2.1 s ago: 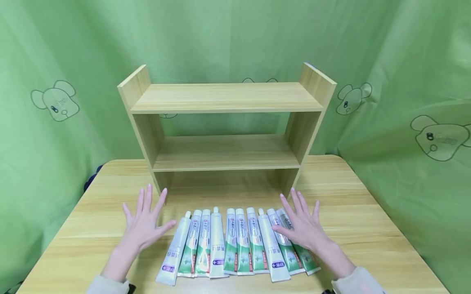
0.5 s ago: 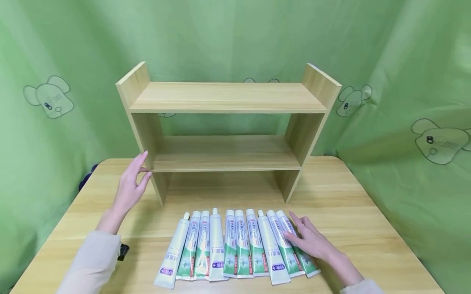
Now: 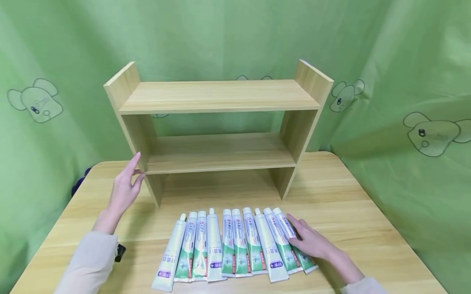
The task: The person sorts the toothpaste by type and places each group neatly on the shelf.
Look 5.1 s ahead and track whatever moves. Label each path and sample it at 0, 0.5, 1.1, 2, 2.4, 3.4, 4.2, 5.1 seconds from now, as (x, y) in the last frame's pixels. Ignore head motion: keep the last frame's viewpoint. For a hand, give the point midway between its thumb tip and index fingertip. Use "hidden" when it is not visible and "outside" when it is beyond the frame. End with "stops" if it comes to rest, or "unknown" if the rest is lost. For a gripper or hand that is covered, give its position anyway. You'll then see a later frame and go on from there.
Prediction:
green and white toothpaste tube: (294, 240) (294, 240) (294, 237) (289, 212) (292, 200) (284, 175) (282, 164) (283, 156)
right hand: (298, 225) (298, 226) (297, 222) (301, 203) (305, 191) (298, 178) (296, 170) (297, 168)

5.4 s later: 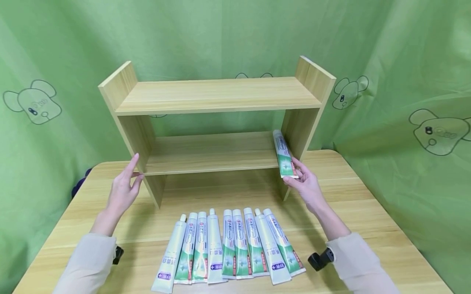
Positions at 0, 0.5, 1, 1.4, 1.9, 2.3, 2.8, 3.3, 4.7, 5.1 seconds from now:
right hand: (299, 167) (299, 166) (298, 165) (297, 162) (298, 160) (302, 166) (300, 184) (297, 202) (287, 227) (286, 229)

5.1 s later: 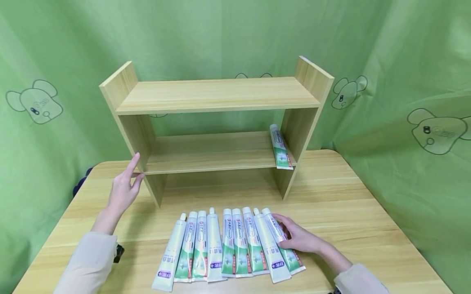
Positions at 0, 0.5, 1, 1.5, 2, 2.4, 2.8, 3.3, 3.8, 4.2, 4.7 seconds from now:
green and white toothpaste tube: (282, 240) (282, 241) (284, 238) (282, 228) (279, 222) (278, 220) (278, 214) (278, 207) (276, 202) (276, 197) (272, 187)
right hand: (285, 228) (285, 227) (287, 225) (287, 216) (286, 214) (286, 214) (289, 208) (291, 203) (290, 200) (292, 198) (288, 187)

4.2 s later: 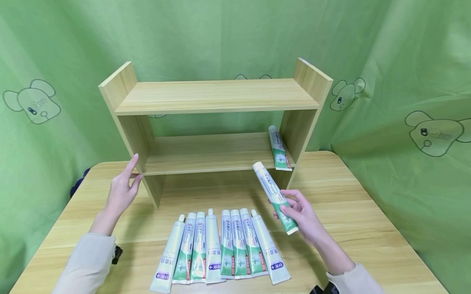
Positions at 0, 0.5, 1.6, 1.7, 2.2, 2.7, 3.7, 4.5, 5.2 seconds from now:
green and white toothpaste tube: (274, 198) (271, 188) (263, 177) (263, 177) (262, 173) (263, 168) (260, 161) (258, 158) (259, 156)
right hand: (291, 199) (287, 188) (279, 189) (278, 189) (279, 186) (278, 183) (276, 177) (274, 173) (273, 172)

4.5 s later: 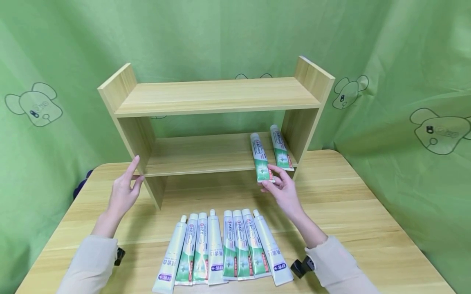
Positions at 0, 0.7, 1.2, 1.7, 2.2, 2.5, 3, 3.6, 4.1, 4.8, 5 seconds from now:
right hand: (276, 173) (275, 172) (277, 169) (279, 167) (280, 165) (280, 165) (279, 165) (281, 167) (285, 174) (286, 191) (286, 198)

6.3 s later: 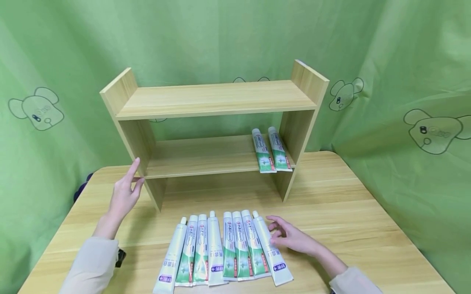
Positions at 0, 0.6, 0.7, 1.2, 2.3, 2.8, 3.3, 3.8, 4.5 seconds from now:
white toothpaste tube with purple label: (269, 249) (269, 249) (269, 249) (269, 249) (270, 250) (272, 249) (274, 238) (268, 235) (264, 232)
right hand: (279, 228) (277, 230) (276, 230) (275, 231) (276, 232) (276, 230) (277, 221) stops

